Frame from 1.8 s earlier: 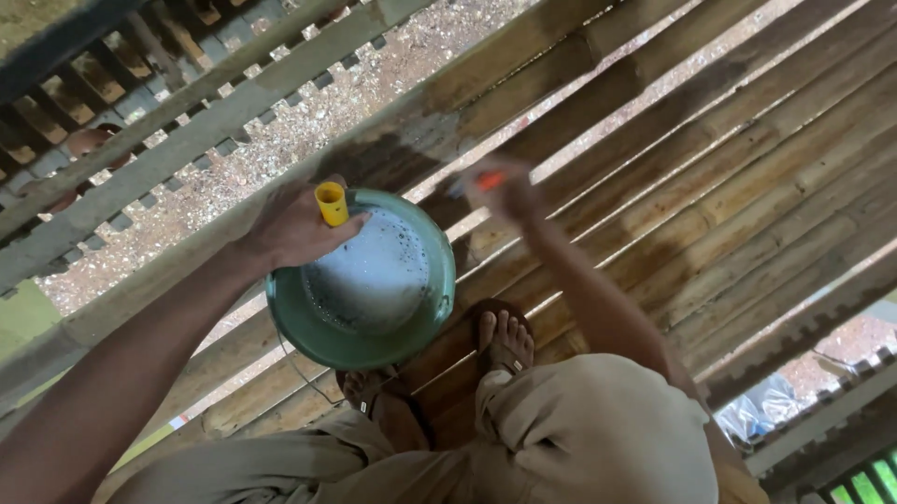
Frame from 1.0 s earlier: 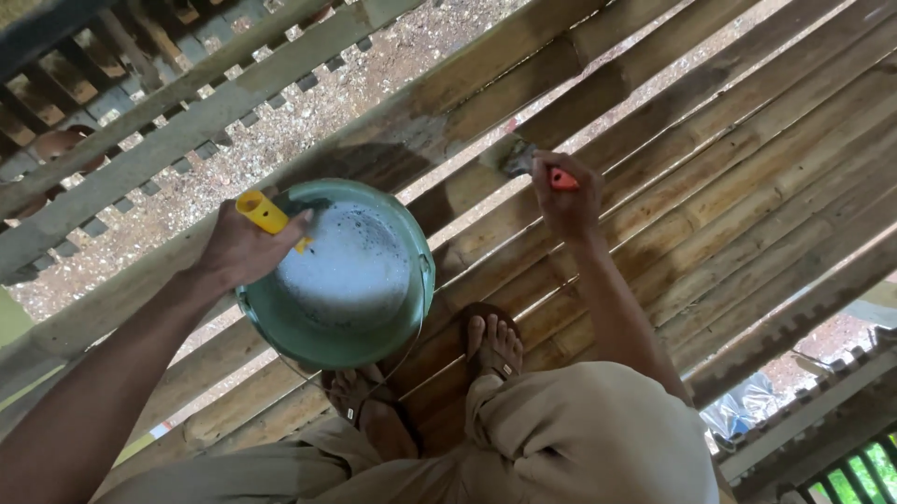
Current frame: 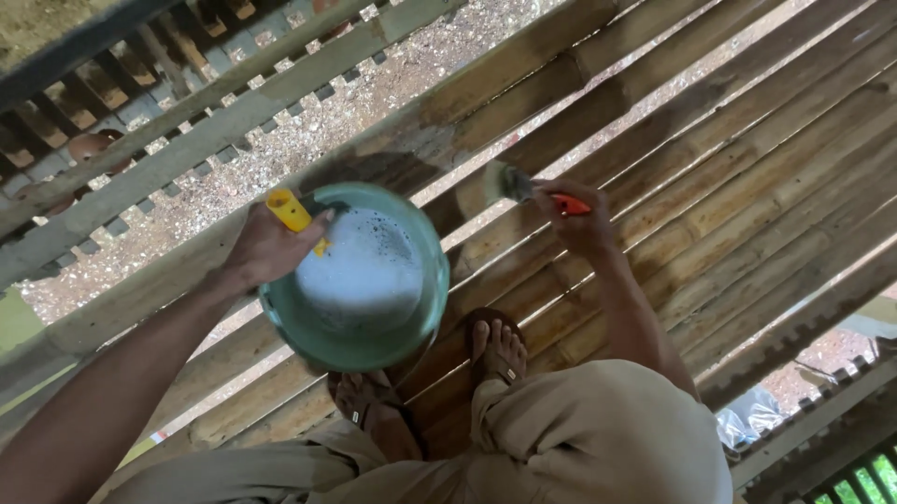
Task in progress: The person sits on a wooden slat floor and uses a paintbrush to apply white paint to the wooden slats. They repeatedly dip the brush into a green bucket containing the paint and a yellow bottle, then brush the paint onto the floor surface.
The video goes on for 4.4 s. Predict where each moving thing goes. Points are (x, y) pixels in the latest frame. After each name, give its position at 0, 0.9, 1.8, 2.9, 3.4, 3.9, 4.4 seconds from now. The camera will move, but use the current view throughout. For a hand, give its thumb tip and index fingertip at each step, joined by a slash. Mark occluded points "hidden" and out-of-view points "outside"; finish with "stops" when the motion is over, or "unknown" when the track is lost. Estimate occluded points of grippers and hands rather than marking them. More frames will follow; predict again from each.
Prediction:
paintbrush with orange-tipped handle: (538, 193) (512, 204) (527, 225) (528, 190) (494, 162) (431, 198) (437, 177)
yellow hollow-handled tool: (290, 213) (350, 279) (359, 252) (354, 247) (348, 252) (350, 251) (341, 259)
left hand: (332, 222)/(313, 217) (385, 289)/(363, 273) (384, 266)/(370, 270) (379, 264)/(368, 257) (379, 263)/(362, 256) (380, 269)/(366, 254) (372, 275)/(358, 257)
right hand: (535, 197)/(536, 190) (527, 223)/(514, 203) (538, 231)/(544, 220) (543, 199)/(541, 185) (495, 173)/(494, 160) (434, 207)/(431, 203) (435, 168)/(436, 164)

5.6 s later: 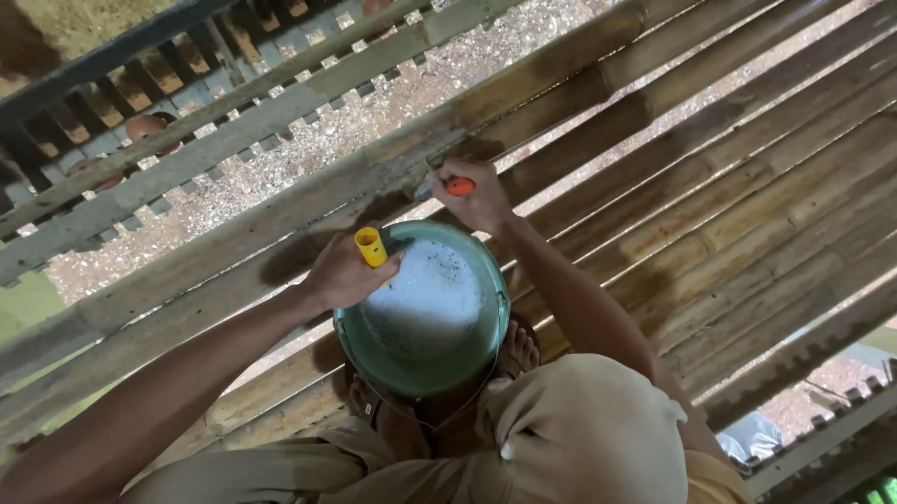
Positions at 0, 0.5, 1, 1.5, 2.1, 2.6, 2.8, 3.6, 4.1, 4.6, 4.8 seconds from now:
paintbrush with orange-tipped handle: (440, 186) (450, 192) (454, 200) (491, 193) (525, 161) (551, 157) (566, 153) (457, 182) (432, 184) (450, 157) (528, 121)
right hand: (430, 181)/(445, 193) (446, 199)/(448, 199) (450, 212)/(453, 204) (463, 205)/(464, 189) (511, 173)/(515, 163) (468, 210)/(466, 198) (470, 205)/(469, 193) (448, 178)/(458, 176) (418, 180)/(432, 189) (436, 165)/(443, 159) (529, 100)/(532, 116)

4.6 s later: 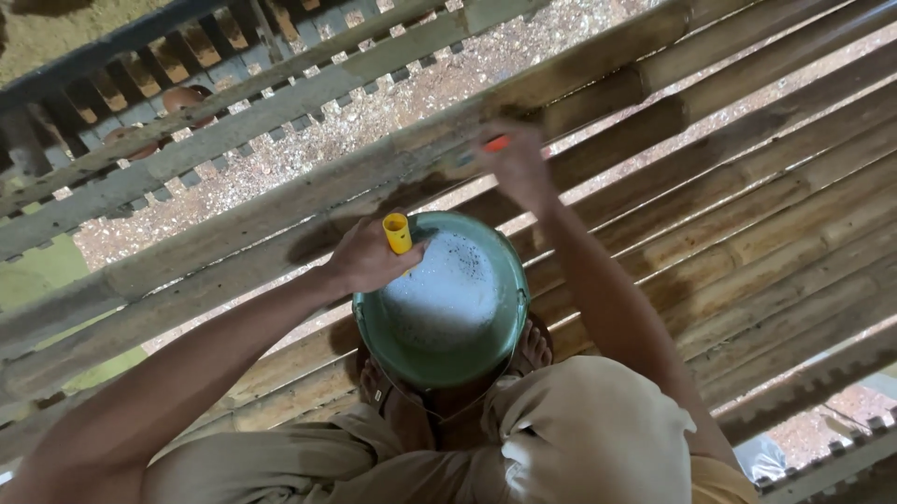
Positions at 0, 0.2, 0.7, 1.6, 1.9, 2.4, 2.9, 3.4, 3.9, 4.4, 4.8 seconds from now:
paintbrush with orange-tipped handle: (479, 150) (561, 117) (507, 277) (563, 247) (499, 154) (558, 85) (488, 122) (450, 141) (551, 86) (480, 111) (468, 140)
yellow hollow-handled tool: (398, 234) (397, 234) (406, 225) (407, 225) (406, 226) (407, 228) (412, 223) (406, 228) (404, 231) (405, 229) (420, 217)
left hand: (429, 248)/(408, 248) (430, 245)/(407, 250) (434, 244)/(416, 242) (426, 248)/(413, 240) (430, 245)/(415, 237) (433, 241)/(415, 237) (435, 236)/(418, 228) (433, 239)/(416, 235) (436, 243)/(415, 236) (430, 244)/(412, 233) (438, 235)/(422, 225)
right hand: (465, 157)/(472, 151) (565, 97)/(566, 113) (497, 296)/(492, 270) (569, 265)/(564, 250) (503, 153)/(505, 140) (552, 85)/(550, 87) (513, 104)/(504, 114) (447, 156)/(452, 157) (540, 90)/(538, 88) (477, 110)/(475, 108) (459, 157)/(464, 146)

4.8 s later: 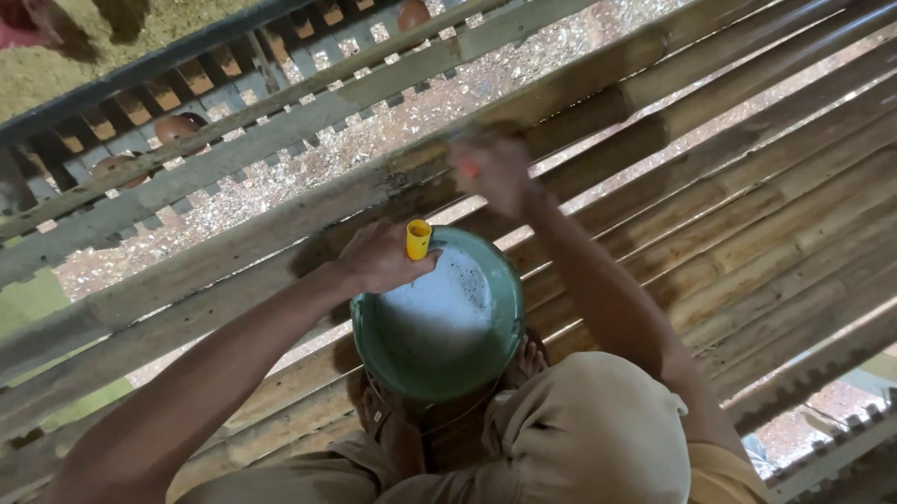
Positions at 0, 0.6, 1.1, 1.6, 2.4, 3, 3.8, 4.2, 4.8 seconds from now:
paintbrush with orange-tipped handle: (461, 161) (467, 175) (480, 168) (524, 144) (454, 170) (548, 123) (503, 139) (530, 116) (432, 145)
right hand: (453, 178)/(458, 167) (472, 181)/(472, 171) (478, 170)/(479, 162) (514, 155)/(512, 148) (455, 171)/(451, 164) (545, 129)/(543, 140) (506, 149)/(499, 149) (531, 136)/(532, 138) (440, 152)/(445, 152)

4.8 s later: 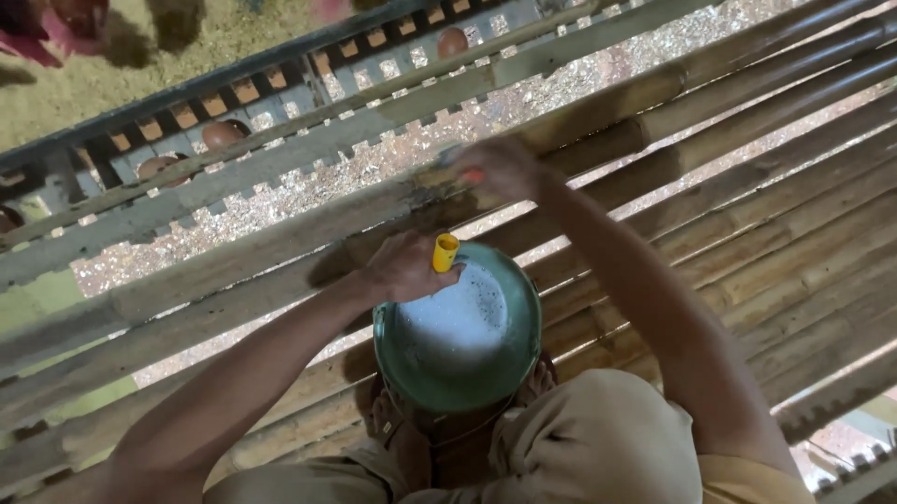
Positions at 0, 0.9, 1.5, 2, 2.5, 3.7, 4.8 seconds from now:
paintbrush with orange-tipped handle: (457, 167) (478, 179) (480, 195) (516, 192) (508, 209) (515, 317) (511, 318)
right hand: (465, 174)/(468, 174) (479, 201)/(472, 191) (484, 215)/(479, 212) (526, 213)/(517, 213) (518, 237)/(502, 230) (503, 319)/(507, 314) (503, 319)/(517, 332)

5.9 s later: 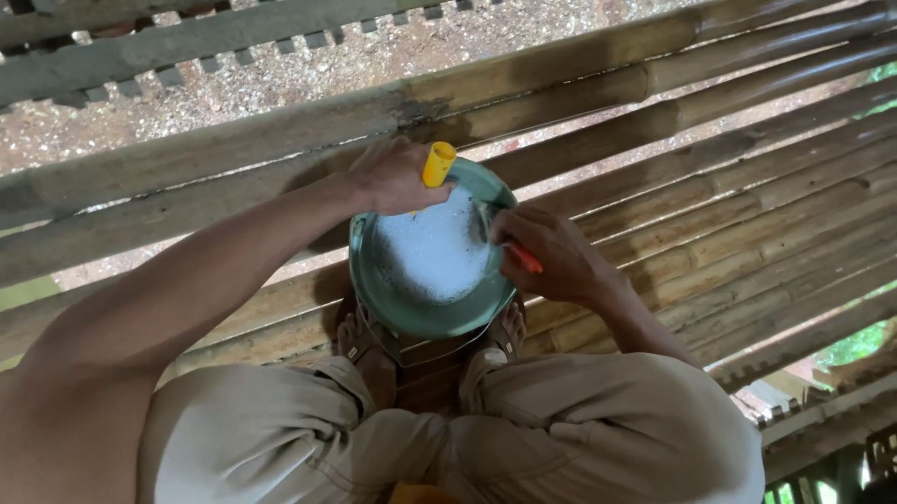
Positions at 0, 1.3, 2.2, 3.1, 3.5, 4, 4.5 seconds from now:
paintbrush with orange-tipped handle: (503, 242) (526, 231) (502, 87) (547, 132) (558, 181) (551, 187) (658, 168)
yellow hollow-handled tool: (437, 165) (438, 163) (416, 188) (407, 187) (409, 186) (418, 175) (426, 166)
left hand: (454, 190)/(431, 184) (446, 191)/(445, 170) (440, 205)/(420, 197) (435, 203)/(415, 206) (442, 208)/(425, 204) (447, 200)/(421, 197) (455, 191)/(429, 186)
right hand: (500, 254)/(499, 246) (522, 238)/(515, 227) (507, 99)/(502, 82) (555, 148)/(551, 126) (568, 190)/(561, 178) (584, 184)/(583, 170) (665, 168)/(670, 165)

